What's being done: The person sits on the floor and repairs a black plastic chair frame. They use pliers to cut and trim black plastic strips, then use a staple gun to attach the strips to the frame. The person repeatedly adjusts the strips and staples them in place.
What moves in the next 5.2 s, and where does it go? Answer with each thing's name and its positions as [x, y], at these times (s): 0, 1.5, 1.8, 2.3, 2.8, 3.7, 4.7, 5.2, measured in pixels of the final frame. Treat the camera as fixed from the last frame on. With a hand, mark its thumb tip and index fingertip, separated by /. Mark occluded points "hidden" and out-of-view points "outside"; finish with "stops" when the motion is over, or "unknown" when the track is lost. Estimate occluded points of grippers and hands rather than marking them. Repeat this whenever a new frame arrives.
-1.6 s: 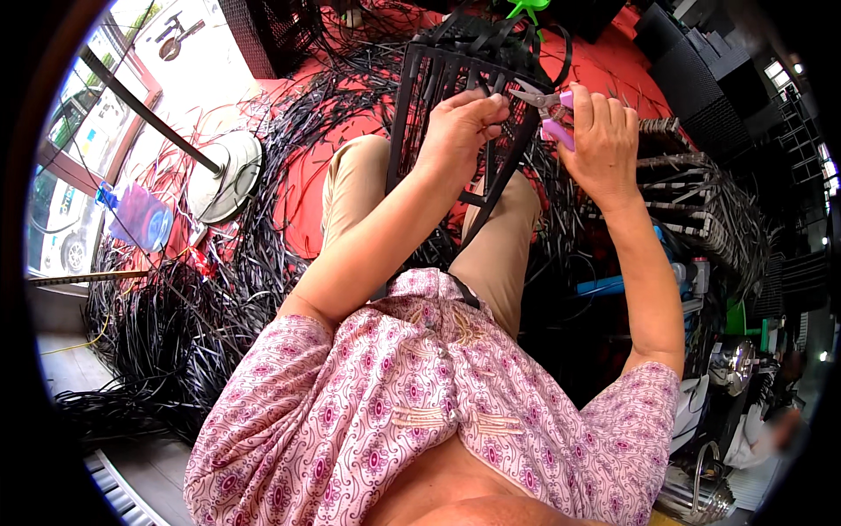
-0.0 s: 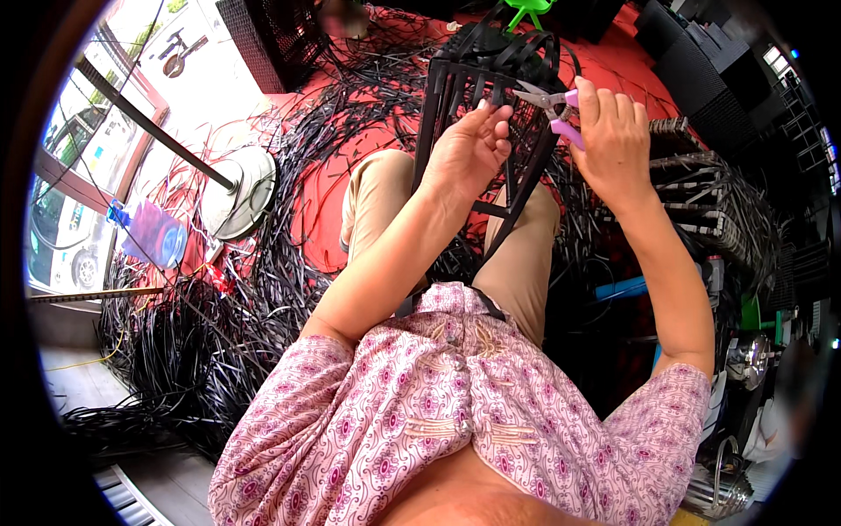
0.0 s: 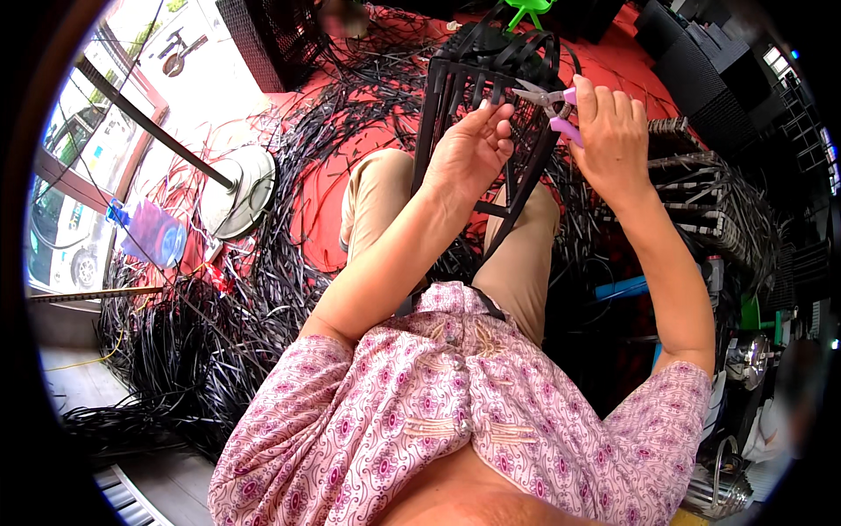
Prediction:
pink-handled pliers: [553, 105] [537, 92] [530, 115] [527, 92] [513, 91] [505, 86] stops
left hand: [484, 102]/[494, 103] [490, 88]/[490, 88] [485, 104]/[491, 112] [474, 91]/[475, 90] stops
right hand: [584, 121]/[581, 80] [563, 100]/[566, 91] [562, 126]/[563, 101] [562, 94]/[556, 78] [544, 111]/[542, 69] [526, 93]/[531, 70] [534, 84]/[543, 73] [539, 90]/[538, 72]

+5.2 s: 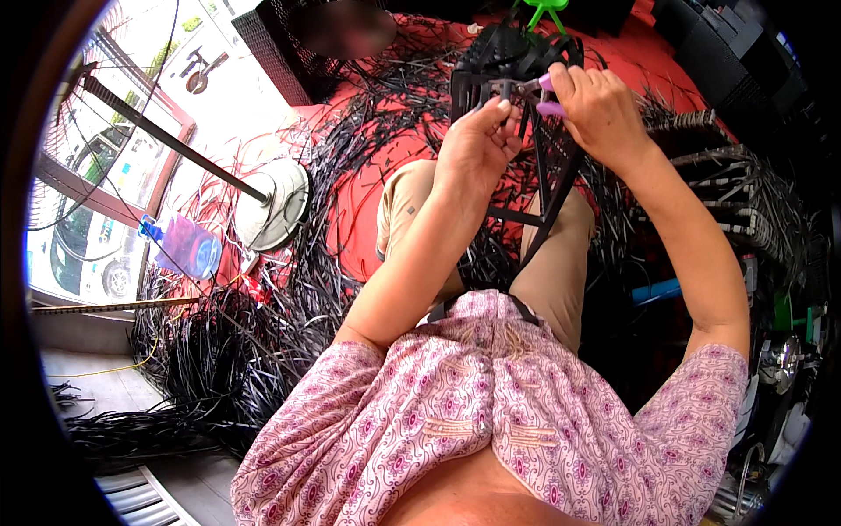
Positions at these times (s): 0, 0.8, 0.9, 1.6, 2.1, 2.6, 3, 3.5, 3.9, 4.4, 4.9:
pink-handled pliers: [539, 92] [541, 95] [540, 96] [539, 99] [547, 102] [548, 103] [549, 103] [548, 104] [555, 134] [574, 138] [539, 107]
left hand: [502, 106]/[502, 101] [514, 107]/[509, 104] [510, 108]/[509, 104] [511, 108]/[507, 104] [508, 109]/[507, 110] [506, 106]/[505, 109] [504, 102]/[503, 107] [501, 107]/[502, 105] [508, 140]/[510, 133] [498, 147]/[499, 131] [488, 95]/[499, 104]
right hand: [568, 97]/[565, 78] [564, 93]/[565, 81] [565, 96]/[566, 84] [559, 105]/[561, 76] [570, 111]/[563, 71] [573, 117]/[560, 71] [573, 105]/[564, 73] [572, 106]/[564, 76] [582, 137]/[572, 101] [581, 174]/[600, 113] [557, 126]/[554, 75]

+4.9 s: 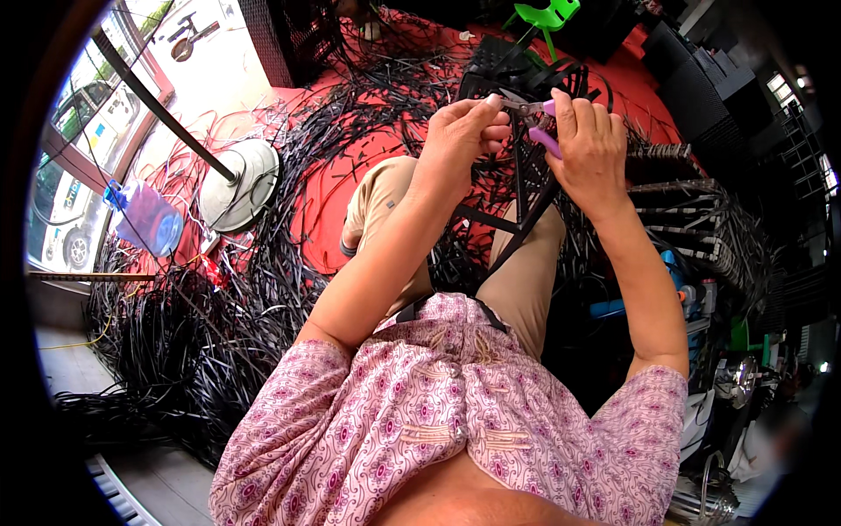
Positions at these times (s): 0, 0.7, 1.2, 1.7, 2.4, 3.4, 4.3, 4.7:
pink-handled pliers: [537, 118] [529, 102] [530, 100] [523, 104] [523, 104] [542, 120] [510, 106] [507, 92]
black woven chair frame: [515, 142] [515, 142] [506, 146] [500, 147] [502, 152] [499, 152] [498, 146] [497, 142]
left hand: [493, 99]/[500, 110] [478, 108]/[494, 106] [491, 101]/[484, 66] [486, 101]/[490, 93] [488, 98]/[495, 90] [472, 129]/[455, 79] [485, 73]/[480, 64] [484, 75]/[484, 70]
right hand: [550, 139]/[559, 92] [555, 115]/[547, 77] [555, 108]/[549, 77] [548, 106]/[546, 81] [553, 105]/[552, 83] [541, 145]/[572, 92] [521, 127]/[537, 86] [527, 109]/[536, 79]

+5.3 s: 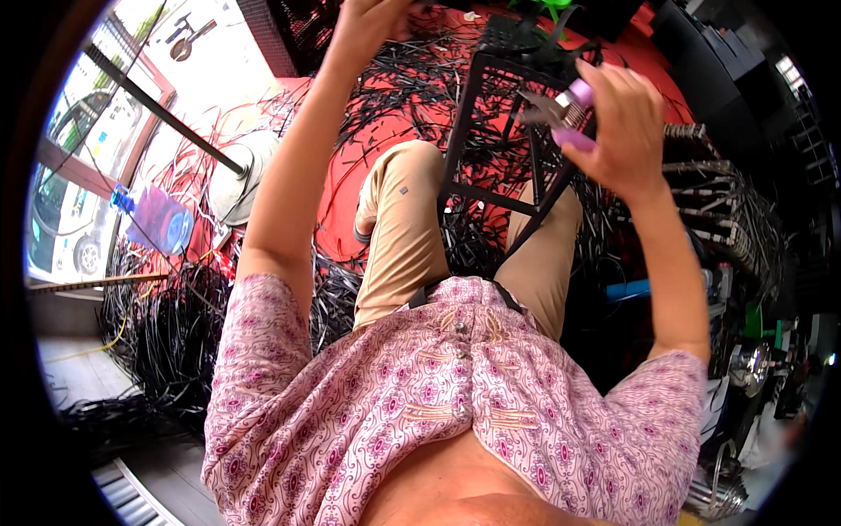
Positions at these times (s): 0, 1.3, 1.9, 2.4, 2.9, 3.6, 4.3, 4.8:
black woven chair frame: [513, 125] [540, 134] [547, 147] [547, 147] [547, 147] [547, 147] [544, 142] [524, 144]
bunch of black plastic strips: hidden [584, 62] [544, 157] [496, 224] [509, 216] [527, 179] [526, 211] [523, 192]
left hand: [421, 4]/[415, 16] [572, 79]/[569, 39] [529, 240]/[580, 184] [478, 296]/[492, 280] [418, 162]/[421, 140] [511, 206]/[498, 197] [483, 97]/[481, 100] unknown
right hand: [559, 126]/[588, 65] [622, 143]/[643, 121] [549, 191]/[571, 161] [559, 360]/[560, 351] [683, 262]/[692, 248] [500, 176]/[500, 170] [485, 238]/[483, 238] [506, 204]/[498, 211]

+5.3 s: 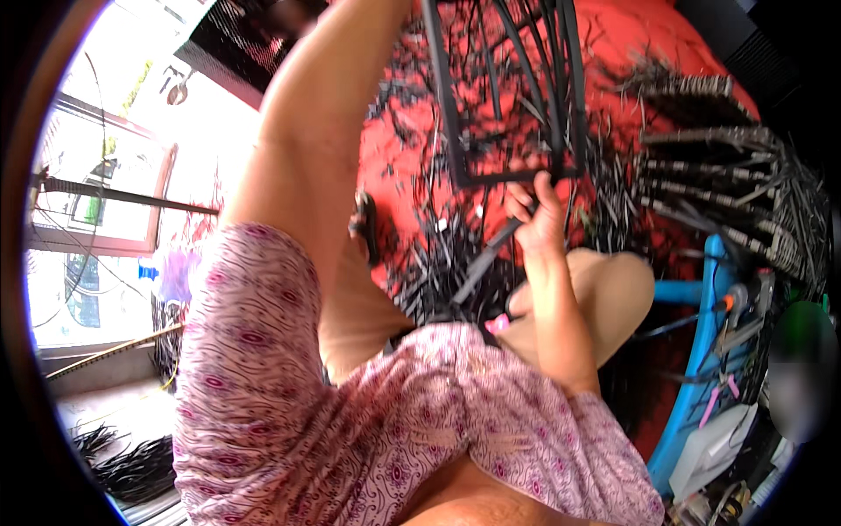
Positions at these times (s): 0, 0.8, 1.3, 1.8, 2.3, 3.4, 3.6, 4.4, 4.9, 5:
black woven chair frame: [506, 72] [501, 16] [469, 85] [367, 130] [373, 157] [431, 209] stops
bunch of black plastic strips: [549, 118] [607, 48] [605, 73] [467, 49] [331, 115] [449, 272] [454, 281] [444, 322] [451, 332] [451, 332]
left hand: outside outside outside [172, 90]/[217, 88] [320, 214]/[354, 197] [415, 258]/[418, 247] [429, 268]/[438, 254] [423, 269]/[424, 262] [397, 215]/[394, 202] [406, 206]/[404, 192]
right hand: [550, 174]/[534, 162] [645, 124]/[627, 115] [640, 115]/[624, 108] [606, 49]/[594, 46] outside [459, 278]/[459, 281] [459, 295]/[458, 295] [517, 349]/[538, 308] [410, 213]/[414, 189] [397, 194]/[403, 177]

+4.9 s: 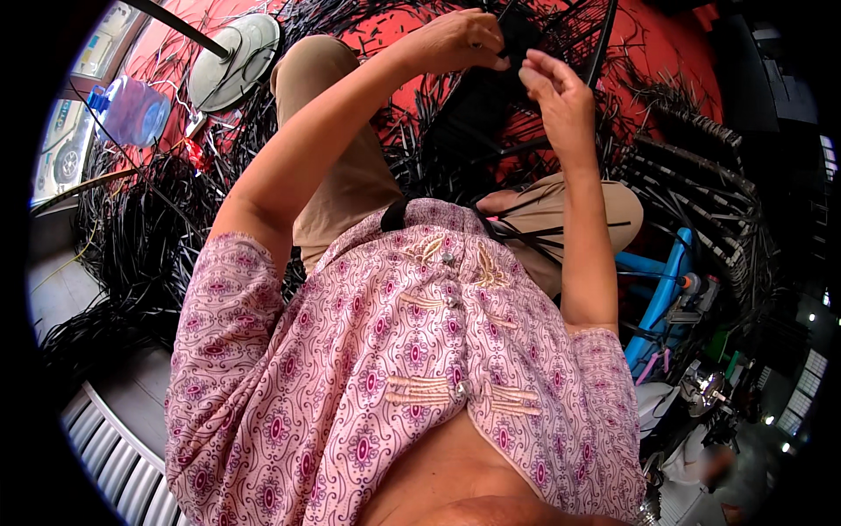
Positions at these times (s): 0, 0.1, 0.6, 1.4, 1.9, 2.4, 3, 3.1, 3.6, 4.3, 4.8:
black woven chair frame: [532, 79] [532, 79] [524, 79] [525, 81] [526, 85] [528, 83] [532, 84] [534, 86] [536, 101] [520, 102] [526, 81]
left hand: [498, 70]/[496, 59] [505, 67]/[503, 57] [490, 90]/[499, 64] [488, 95]/[499, 61] [489, 102]/[496, 65] [488, 80]/[496, 63] [493, 82]/[502, 70] [497, 86]/[504, 73] [493, 91]/[504, 72] [498, 84]/[503, 75] [494, 81]/[497, 81]
right hand: [524, 72]/[528, 58] [519, 52]/[522, 43] [525, 24]/[512, 32] [514, 5]/[506, 23] [538, 42]/[520, 46] [544, 52]/[530, 54] [540, 21]/[528, 29] [537, 22]/[527, 33] [498, 65]/[504, 75] [491, 74]/[502, 80] [504, 105]/[496, 89]

